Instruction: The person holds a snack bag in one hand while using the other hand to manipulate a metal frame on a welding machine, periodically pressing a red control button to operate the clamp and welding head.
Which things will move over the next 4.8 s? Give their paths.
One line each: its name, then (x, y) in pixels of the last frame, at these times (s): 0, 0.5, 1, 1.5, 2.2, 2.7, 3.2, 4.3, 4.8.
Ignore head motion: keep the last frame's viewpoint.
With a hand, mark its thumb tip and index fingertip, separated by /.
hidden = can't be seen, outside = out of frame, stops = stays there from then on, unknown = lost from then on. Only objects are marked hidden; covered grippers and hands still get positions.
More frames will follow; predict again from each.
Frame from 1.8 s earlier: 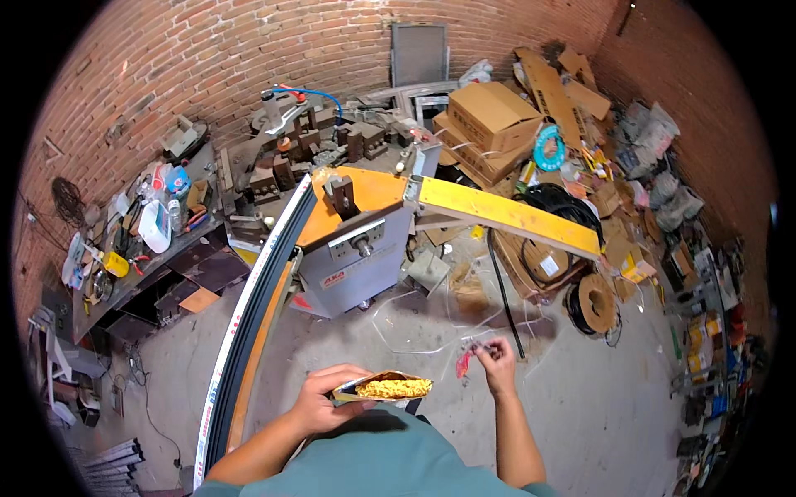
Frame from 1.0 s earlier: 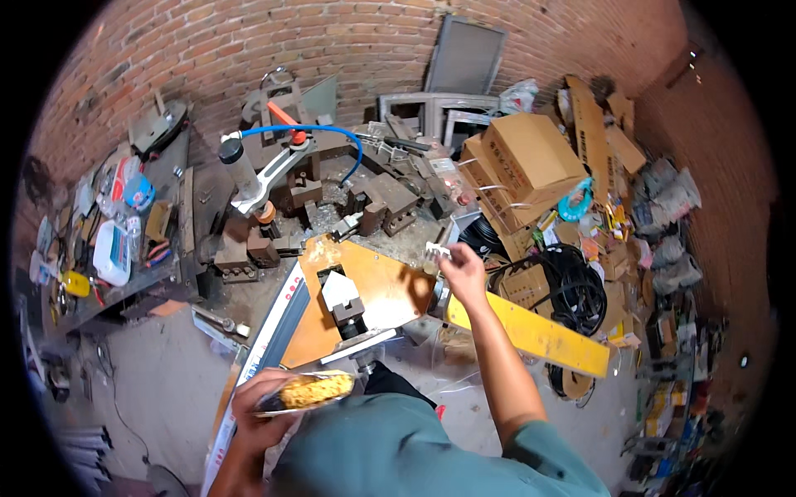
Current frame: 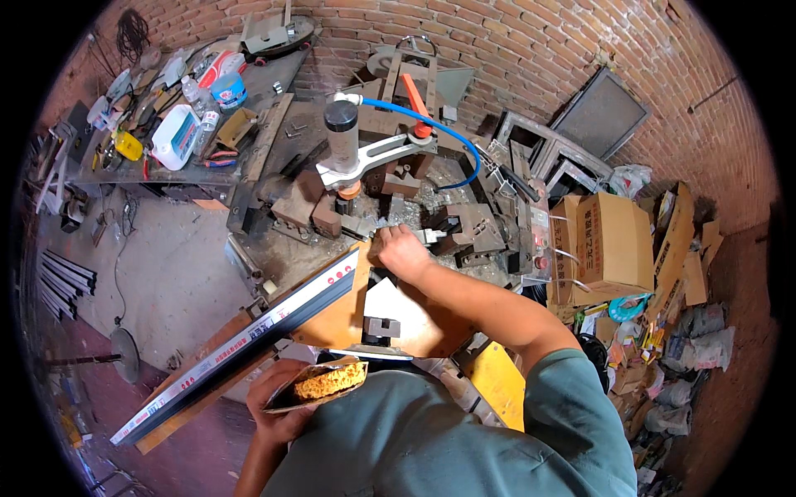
yellow noodle snack bag: (318, 384) (319, 376) (346, 376) (450, 417) (493, 415) (522, 406) (526, 396) (520, 407) (515, 409)
left hand: (316, 400)/(304, 374) (316, 397)/(306, 364) (334, 400)/(331, 360) (393, 487)/(416, 472) (451, 481)/(476, 466) (496, 465)/(508, 447) (517, 453)/(522, 436) (541, 448)/(540, 430) (503, 459)/(522, 448)
right hand: (387, 253)/(389, 249) (389, 252)/(390, 247) (577, 254)/(595, 248) (467, 327)/(472, 318) (453, 339)/(455, 332) (456, 338)/(458, 330) (453, 336)/(456, 329) (540, 414)/(537, 409) (542, 420)/(539, 408)

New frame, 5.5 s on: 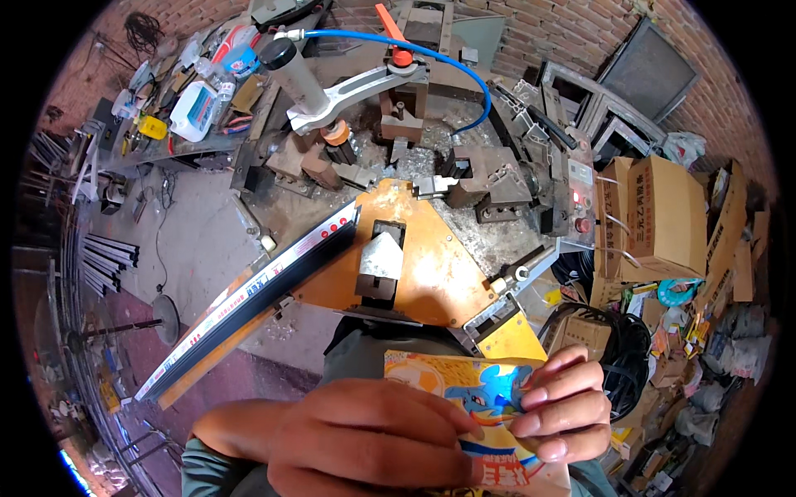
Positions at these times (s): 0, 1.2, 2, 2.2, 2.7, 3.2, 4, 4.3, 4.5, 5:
yellow noodle snack bag: (479, 422) (441, 431) (398, 356) (391, 357) (396, 359) (417, 355) (461, 339) (476, 338) (484, 335) (502, 330)
long dark metal frame profile with white film: (244, 297) (244, 297) (244, 297) (244, 297) (244, 297) (244, 297) (243, 297) (251, 284) (255, 276) (282, 265)
left hand: outside (412, 444)/(433, 417) (378, 377)/(386, 329) (371, 377)/(381, 328) (376, 378)/(388, 332) (395, 371)/(407, 333) (311, 262)/(296, 232) (318, 242)/(303, 217) (318, 236)/(304, 214) (312, 234)/(299, 214)
right hand: (507, 443)/(540, 451) (468, 430)/(463, 386) (488, 369)/(485, 309) (474, 358)/(481, 334) (486, 333)/(491, 316) (449, 371)/(468, 325) (458, 355)/(472, 325) (467, 350)/(490, 324) (472, 346)/(504, 324) (486, 338)/(523, 318)

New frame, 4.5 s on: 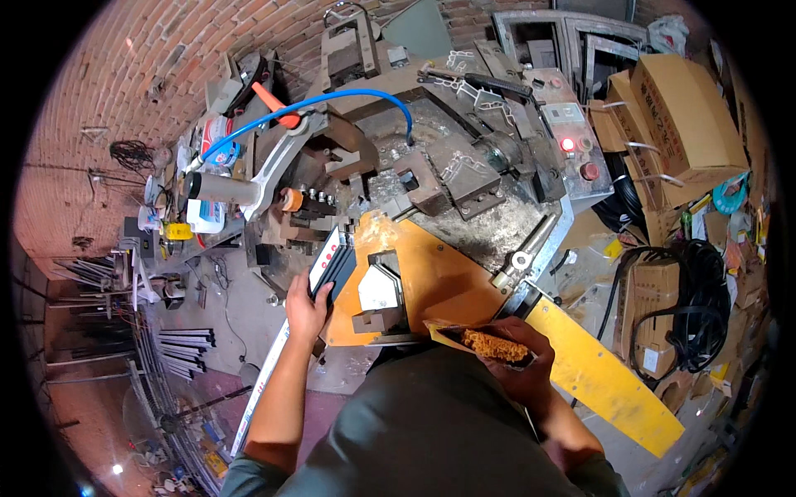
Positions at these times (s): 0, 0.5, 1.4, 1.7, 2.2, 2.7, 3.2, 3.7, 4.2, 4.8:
yellow noodle snack bag: (483, 343) (506, 330) (510, 328) (510, 330) (513, 335) (514, 332) (540, 316) (535, 307) stops
long dark metal frame profile with white film: (284, 335) (301, 320) (312, 318) (318, 317) (326, 309) (341, 319) (363, 306) stops
left hand: (329, 284)/(311, 269) (325, 284)/(309, 270) (324, 285)/(308, 273) (328, 284)/(309, 275) (318, 272)/(298, 262) (228, 190)/(218, 180) (331, 270)/(310, 261) stops
right hand: (477, 355)/(497, 327) (494, 342)/(523, 313) (502, 341)/(526, 316) (500, 342)/(525, 317) (502, 346)/(528, 324) (506, 346)/(531, 319) (537, 334)/(550, 303) (546, 320)/(547, 301) (544, 321)/(545, 302) (539, 325)/(542, 306)

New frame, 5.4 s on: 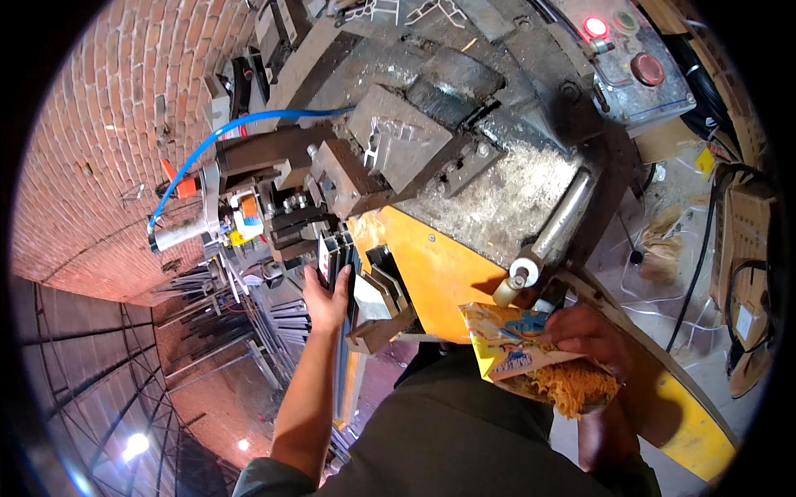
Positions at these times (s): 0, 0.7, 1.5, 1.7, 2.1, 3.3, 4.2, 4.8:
yellow noodle snack bag: (535, 355) (527, 351) (529, 356) (529, 358) (529, 355) (514, 362) stops
left hand: (347, 268)/(327, 271) (358, 302)/(342, 281) (345, 279)/(326, 264) (351, 276)/(330, 260) (353, 280)/(331, 268) (342, 292)/(324, 284) stops
right hand: (544, 382)/(557, 345) (541, 374)/(553, 343) (539, 381)/(549, 352) (536, 384)/(549, 352) (528, 386)/(548, 348) (532, 387)/(539, 360) (538, 391)/(537, 364) (537, 395)/(535, 366)

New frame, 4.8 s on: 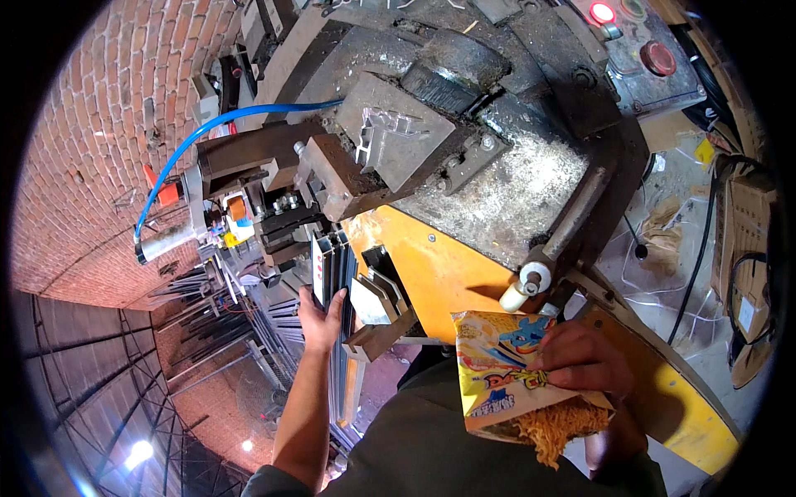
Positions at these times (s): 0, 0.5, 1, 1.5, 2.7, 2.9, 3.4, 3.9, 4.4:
yellow noodle snack bag: (522, 379) (486, 398) outside (244, 479) (242, 472) (248, 476) (253, 483) (264, 484) (294, 459)
left hand: (342, 291)/(324, 291) (333, 297)/(305, 282) outside outside outside/(228, 494) (248, 495)/(239, 494) (254, 489)/(245, 491) (268, 483)/(256, 479) (286, 462)/(282, 439)
right hand: (548, 407)/(545, 377) (493, 432)/(504, 400) outside outside outside outside outside (272, 496)/(263, 483) outside/(278, 481)

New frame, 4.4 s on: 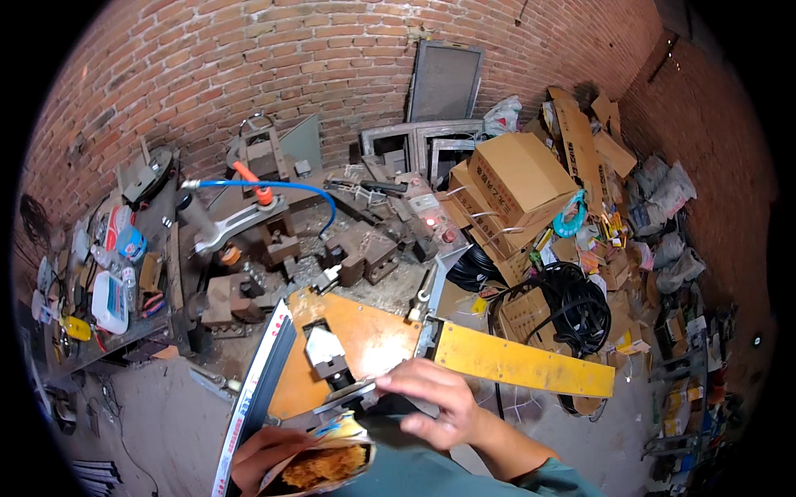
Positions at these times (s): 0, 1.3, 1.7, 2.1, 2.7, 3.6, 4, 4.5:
yellow noodle snack bag: (321, 457) (395, 372) (390, 381) (391, 373) hidden hidden hidden hidden
left hand: (310, 469)/(291, 443) (398, 393)/(356, 382) (391, 403)/(348, 394) (403, 394)/(354, 387) unknown
right hand: (394, 423)/(380, 378) (412, 230)/(415, 230) (411, 227)/(415, 229) (411, 227)/(412, 230) (410, 225)/(416, 224) (410, 220)/(413, 219) stops

